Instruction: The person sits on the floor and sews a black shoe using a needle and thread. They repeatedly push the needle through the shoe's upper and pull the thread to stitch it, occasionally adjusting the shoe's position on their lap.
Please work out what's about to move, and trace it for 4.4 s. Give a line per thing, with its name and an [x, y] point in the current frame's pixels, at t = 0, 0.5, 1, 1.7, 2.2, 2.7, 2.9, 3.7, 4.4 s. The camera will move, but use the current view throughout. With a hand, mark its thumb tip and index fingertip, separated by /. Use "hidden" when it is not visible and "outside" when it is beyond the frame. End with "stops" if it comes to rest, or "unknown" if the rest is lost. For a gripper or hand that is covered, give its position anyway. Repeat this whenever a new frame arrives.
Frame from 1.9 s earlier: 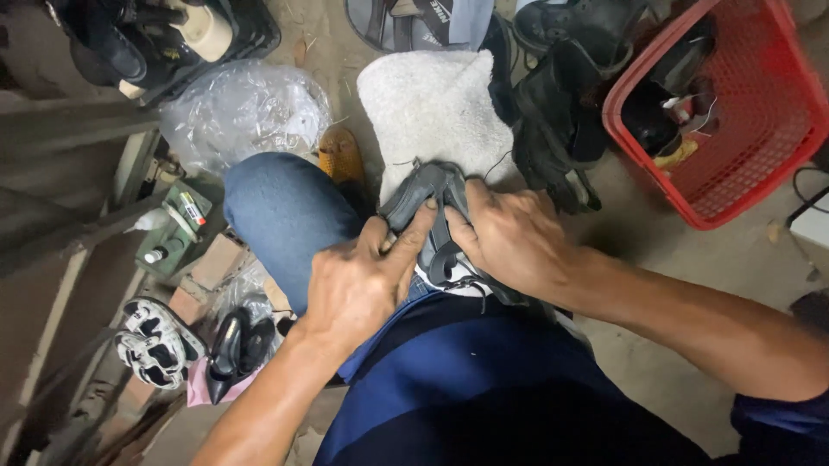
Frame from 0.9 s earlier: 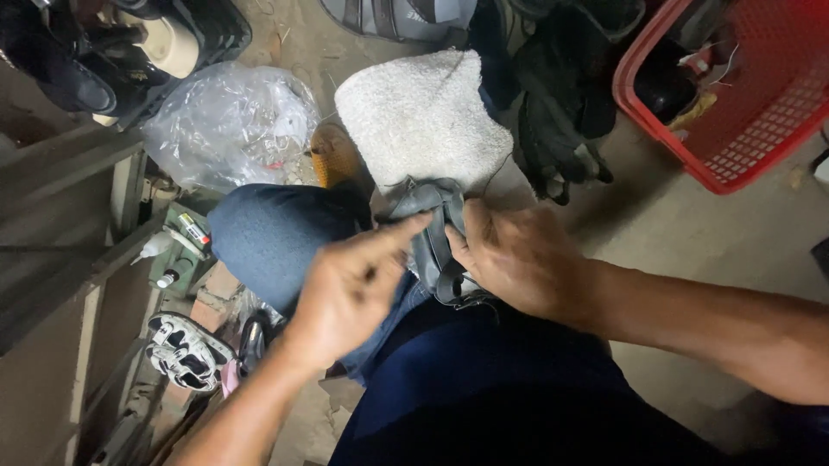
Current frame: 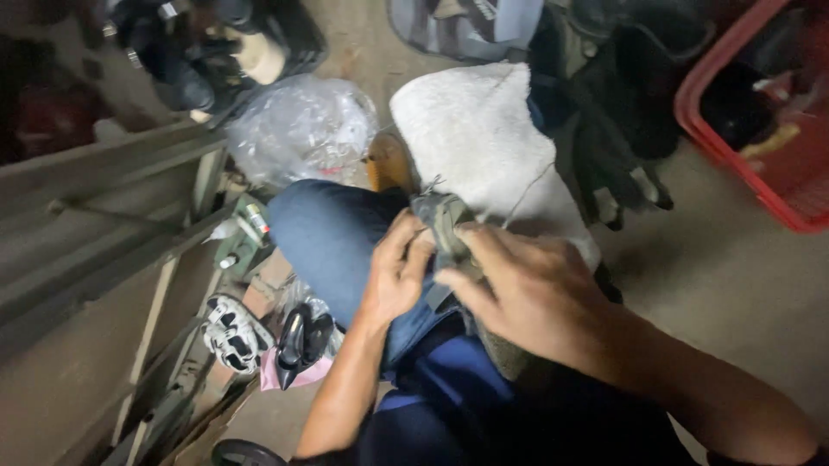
black sandal: [464, 265] [485, 332] [423, 315] [401, 269] [418, 273] [416, 273] [415, 277] [422, 258] [408, 262]
sewing awl needle: hidden hidden hidden [385, 224] [396, 223] [391, 226] [389, 227] [382, 231] [319, 298]
black thread: [522, 197] [491, 178] [466, 163] [438, 215] [430, 196] [416, 204] hidden hidden [445, 195]
left hand: [431, 226]/[442, 228] [408, 294]/[431, 269] [376, 282]/[364, 301] [373, 235]/[377, 258] [389, 233]/[387, 259] [387, 230]/[387, 253] [397, 235]/[390, 254] [408, 232]/[371, 250] [338, 295]/[325, 314]
right hand: [445, 272]/[453, 236] [731, 164]/[744, 151] [684, 155]/[697, 120] [474, 253]/[460, 251] [462, 211]/[442, 205] [441, 242]/[415, 204] [445, 243]/[401, 210] [435, 231]/[408, 211] [455, 226]/[460, 220]

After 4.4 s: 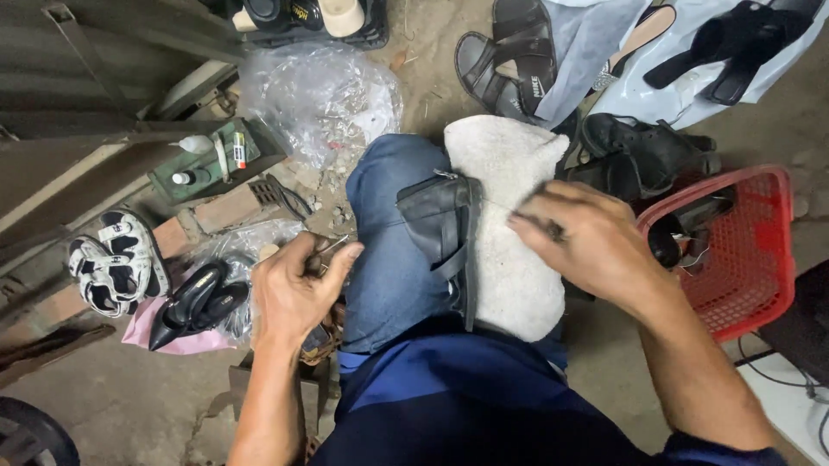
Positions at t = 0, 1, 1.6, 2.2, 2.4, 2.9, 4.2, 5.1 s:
black sandal: [451, 243] [455, 247] [455, 259] [458, 258] [459, 258] [454, 241] [469, 260] [483, 263]
sewing awl needle: [330, 246] [431, 261] [437, 252] [437, 251] [443, 246] hidden hidden [470, 265]
black thread: [528, 197] [535, 220] [535, 220] [535, 220] [535, 220] [451, 291] [532, 221] [541, 222]
left hand: [354, 250]/[326, 265] [426, 239]/[433, 235] [432, 225]/[435, 227] [426, 226]/[432, 226] [429, 215]/[430, 225] [459, 260]/[460, 243] [431, 255]/[438, 246] [459, 246]/[456, 251]
right hand: [514, 227]/[514, 226] [573, 218]/[573, 214] [473, 232]/[485, 200] [474, 236]/[485, 198] [474, 234]/[484, 196] [470, 228]/[480, 196] [499, 259]/[502, 264] [520, 264]/[507, 257]

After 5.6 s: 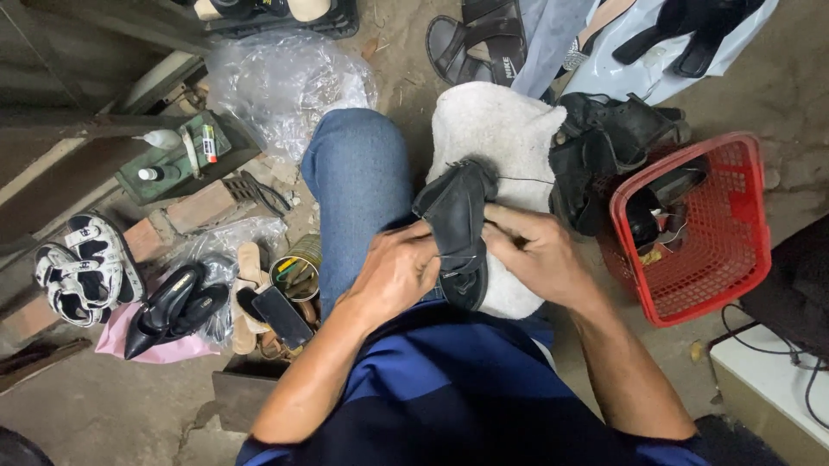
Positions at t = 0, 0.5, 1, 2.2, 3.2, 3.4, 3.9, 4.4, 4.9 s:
black sandal: [461, 233] [445, 218] [445, 218] [425, 240] [433, 248] [436, 246] [447, 247] [444, 246] [434, 248]
sewing awl needle: [447, 273] [439, 268] [428, 262] hidden [438, 203] [430, 193] [444, 192] [456, 187] hidden
black thread: [521, 180] [514, 175] [502, 175] [472, 184] [471, 185] [483, 183] [504, 200] [501, 221] [494, 196]
left hand: [434, 250]/[432, 266] [364, 216]/[375, 206] [394, 241]/[408, 232] [412, 206]/[400, 212] [425, 198]/[410, 202] [449, 205]/[417, 190] [466, 207]/[427, 187] [458, 201]/[447, 194] [448, 210]/[432, 185]
right hand: [472, 227]/[456, 199] [482, 247]/[476, 221] [455, 285]/[483, 268] [451, 193]/[450, 190] [580, 184]/[556, 214] [585, 148]/[564, 178] [621, 202]/[611, 234] [599, 250]/[590, 272] [528, 246]/[532, 225]

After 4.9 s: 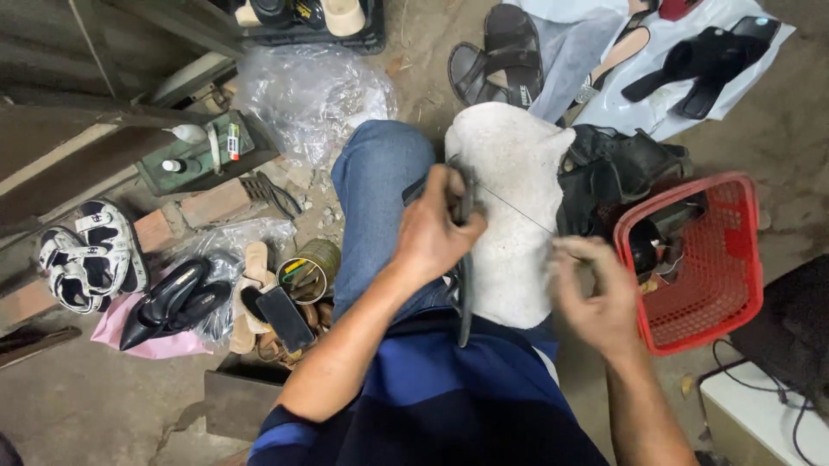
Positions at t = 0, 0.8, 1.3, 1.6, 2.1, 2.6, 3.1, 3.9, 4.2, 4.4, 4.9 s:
black sandal: [460, 252] [545, 269] [557, 266] [563, 267] [569, 267] [535, 263] [552, 222] [598, 221] [576, 231] [597, 221] [576, 227]
sewing awl needle: hidden hidden [460, 153] [517, 199] [522, 198] [515, 189] [497, 174] [530, 169] [513, 176] [536, 169] [513, 178]
black thread: [516, 210] [488, 168] [488, 168] [488, 168] [488, 168] [488, 168] hidden hidden hidden hidden hidden
left hand: [475, 217]/[462, 193] [481, 206]/[483, 189] [439, 201]/[453, 166] [497, 231]/[512, 214] [497, 232]/[515, 215] [497, 218]/[515, 202] [472, 183]/[487, 173] [507, 177]/[520, 167] [474, 176]/[520, 166] [517, 168]/[524, 168] [475, 177]/[514, 168]
right hand: [548, 258]/[554, 238] [541, 282]/[568, 241] [552, 279]/[588, 243] [561, 275]/[598, 241] [540, 275]/[575, 243] [514, 280]/[535, 241] [561, 233]/[544, 188] [593, 225]/[576, 191] [565, 236]/[561, 201] [581, 230]/[567, 198] [574, 232]/[562, 199]

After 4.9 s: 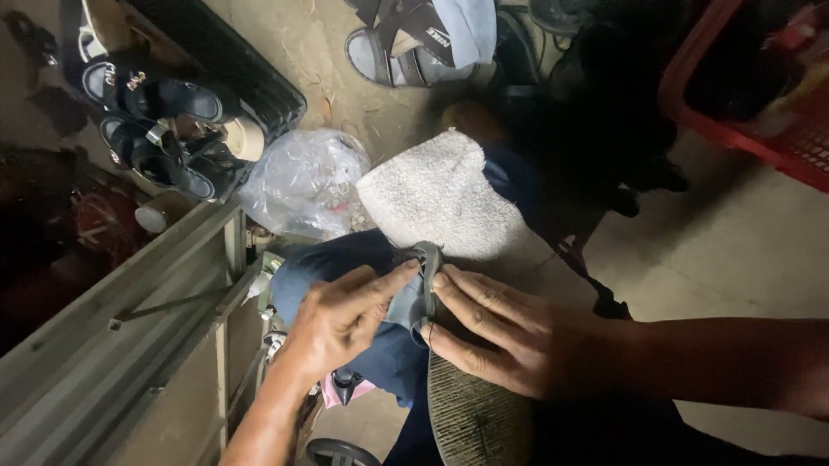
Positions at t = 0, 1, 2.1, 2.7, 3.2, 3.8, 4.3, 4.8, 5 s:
black sandal: [453, 365] [418, 363] [422, 314] [438, 325] [444, 319] [450, 307] [445, 312] [439, 306] [435, 306]
sewing awl needle: [418, 264] hidden [338, 339] [370, 353] [380, 339] [389, 321] [386, 324] [362, 319] [345, 335]
black thread: hidden hidden hidden [536, 172] [424, 252] [433, 236] [415, 248] [400, 224] [371, 311]
left hand: [381, 296]/[405, 267] [365, 301]/[359, 290] [334, 355]/[342, 342] [362, 356]/[368, 365] [373, 344]/[377, 352] [383, 329]/[388, 336] [389, 330]/[385, 328] [381, 329]/[354, 332] [372, 350]/[347, 351]
right hand: [456, 368]/[429, 333] [390, 416]/[357, 387] [356, 355]/[314, 332] [521, 257]/[508, 244] [439, 339]/[432, 340] [409, 321]/[397, 314] [402, 336]/[362, 325] [382, 314]/[349, 314] [396, 314]/[369, 304]

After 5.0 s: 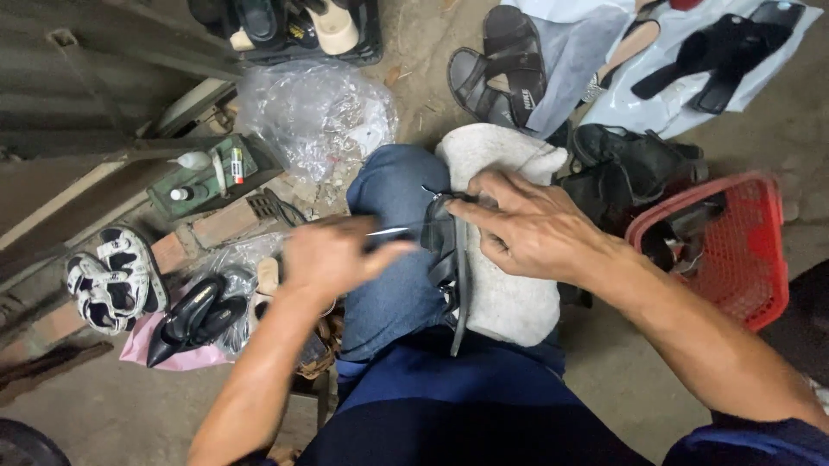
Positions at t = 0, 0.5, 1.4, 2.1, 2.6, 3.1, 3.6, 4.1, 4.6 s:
sewing awl needle: [386, 232] [375, 242] [410, 241] [412, 253] [427, 256] [439, 263] [432, 265] [444, 247] [457, 247]
black thread: [417, 228] [422, 225] [499, 224] [491, 219] [432, 263] [528, 220] [530, 230] stops
left hand: [414, 256]/[365, 251] [407, 268]/[374, 243] [423, 262]/[402, 205] [407, 260]/[401, 253] [431, 259]/[448, 235] [438, 255]/[423, 265] [428, 244]/[414, 263] [431, 227]/[437, 226] [441, 229]/[452, 224]
right hand: [486, 228]/[457, 210] [489, 257]/[485, 231] [529, 237]/[534, 203] [448, 251]/[451, 230] [449, 247]/[450, 246] [460, 230]/[469, 205] [456, 229]/[461, 208] [461, 250]/[470, 217] [462, 250]/[473, 218]

